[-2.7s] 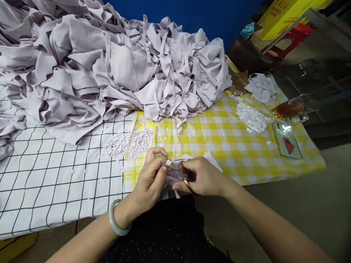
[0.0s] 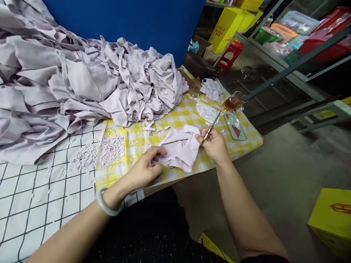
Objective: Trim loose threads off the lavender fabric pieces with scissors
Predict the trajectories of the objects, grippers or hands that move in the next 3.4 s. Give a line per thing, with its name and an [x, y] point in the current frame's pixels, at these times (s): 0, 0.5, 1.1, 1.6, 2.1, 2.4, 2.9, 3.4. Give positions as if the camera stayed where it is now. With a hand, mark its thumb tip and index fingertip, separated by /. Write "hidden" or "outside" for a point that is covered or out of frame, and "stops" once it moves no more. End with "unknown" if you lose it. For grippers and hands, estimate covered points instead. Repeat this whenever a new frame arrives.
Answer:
metal scissors: [211, 129] [234, 109] [195, 149] [174, 160] [157, 166] [155, 167] [155, 166] [149, 161]
lavender fabric piece: [180, 148] [189, 140] [174, 137] [163, 149] [150, 153] [151, 153] [153, 153] [147, 156]
left hand: [162, 164]/[168, 154] [182, 158]/[185, 155] [177, 147]/[183, 161] [153, 153]/[160, 166] [136, 159]/[144, 172] [137, 161]/[146, 173] [139, 162]/[148, 174] [130, 158]/[139, 170]
right hand: [194, 134]/[204, 135] [202, 124]/[215, 124] [177, 156]/[184, 150] [159, 175]/[173, 166] [156, 177]/[168, 173] [154, 176]/[167, 173] [156, 175]/[168, 173] [149, 170]/[162, 169]

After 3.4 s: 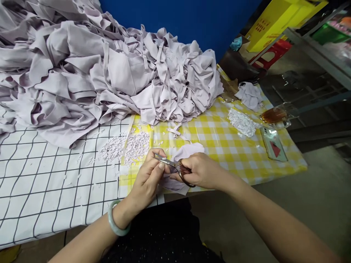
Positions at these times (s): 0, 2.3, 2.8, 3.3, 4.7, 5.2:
left hand: [163, 161]/[169, 175] [68, 149]/[73, 143] unknown

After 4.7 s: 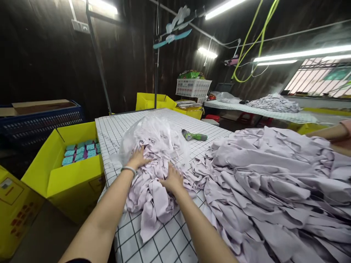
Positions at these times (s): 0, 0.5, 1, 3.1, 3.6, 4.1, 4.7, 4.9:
clear plastic bag overflowing with lavender fabric: [154, 162] [153, 165] [159, 174] [178, 206] stops
left hand: [149, 150]/[146, 146] [143, 179]/[142, 175] [150, 223]/[158, 200] outside unknown
right hand: [158, 176]/[168, 161] [163, 194]/[162, 184] [175, 260]/[171, 235] unknown

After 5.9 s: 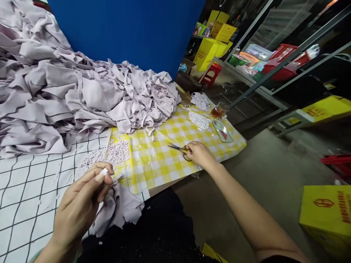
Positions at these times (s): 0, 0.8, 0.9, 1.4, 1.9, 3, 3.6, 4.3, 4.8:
metal scissors: [182, 150] [127, 179] [125, 182] [125, 179] [127, 176] [102, 220] [75, 195] [8, 248] [51, 203]
lavender fabric piece: [118, 207] [109, 209] [109, 209] [112, 207] [115, 205] outside [39, 232] outside outside
left hand: [110, 174]/[111, 182] [103, 176]/[113, 183] [104, 176]/[113, 182] [109, 176]/[116, 182] [113, 174]/[120, 182] outside outside outside [7, 260]/[32, 258]
right hand: [190, 152]/[188, 152] [116, 202]/[133, 183] [117, 201]/[135, 186] [117, 193]/[136, 184] [120, 186]/[139, 183] [90, 250]/[99, 225] [61, 215]/[79, 195] outside/[10, 249] [29, 238]/[54, 207]

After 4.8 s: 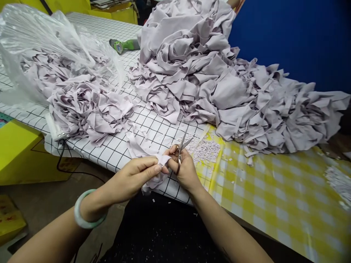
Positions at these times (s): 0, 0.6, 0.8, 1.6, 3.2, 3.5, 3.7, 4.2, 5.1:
metal scissors: [180, 151] [198, 167] [203, 166] [208, 168] hidden hidden hidden [245, 160] [160, 167]
lavender fabric piece: [148, 162] [162, 150] [165, 149] [169, 151] hidden hidden hidden hidden hidden
lavender fabric piece: hidden hidden hidden hidden hidden hidden [122, 121] [122, 129] [133, 151]
left hand: [163, 166]/[167, 176] [193, 150]/[196, 164] [197, 151]/[200, 165] [206, 155]/[205, 167] [245, 150]/[248, 145] [128, 111]/[129, 104] [119, 124]/[123, 122] [132, 136]/[132, 131] [125, 151]/[121, 154]
right hand: [161, 161]/[171, 153] [187, 175]/[199, 171] [190, 174]/[206, 177] [198, 171]/[211, 181] unknown

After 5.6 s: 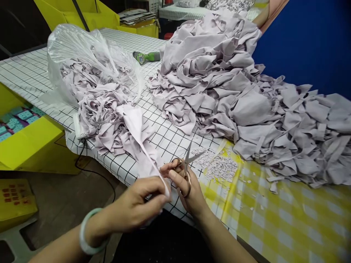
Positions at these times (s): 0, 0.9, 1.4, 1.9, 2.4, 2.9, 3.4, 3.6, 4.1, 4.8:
metal scissors: [185, 164] [168, 155] [171, 133] [199, 171] [217, 189] [216, 189] [219, 190] [224, 193] [231, 184] [208, 175]
lavender fabric piece: [143, 146] [146, 146] [148, 154] [157, 151] [173, 158] [174, 157] [176, 158] [178, 159] [171, 159] [161, 171]
left hand: [168, 196]/[168, 207] [150, 161]/[153, 173] [144, 172]/[150, 186] [184, 156]/[188, 169] [208, 171]/[212, 184] [212, 173]/[214, 186] [217, 175]/[218, 187] [223, 177]/[222, 188] [206, 179]/[211, 185] [161, 125]/[160, 127]
right hand: [166, 172]/[170, 167] [153, 161]/[164, 152] [148, 147]/[157, 141] [182, 176]/[190, 167] [203, 192]/[220, 202] [204, 192]/[220, 203] [209, 190]/[225, 207] [214, 190]/[227, 209] [208, 186]/[216, 183] [177, 183]/[191, 172]

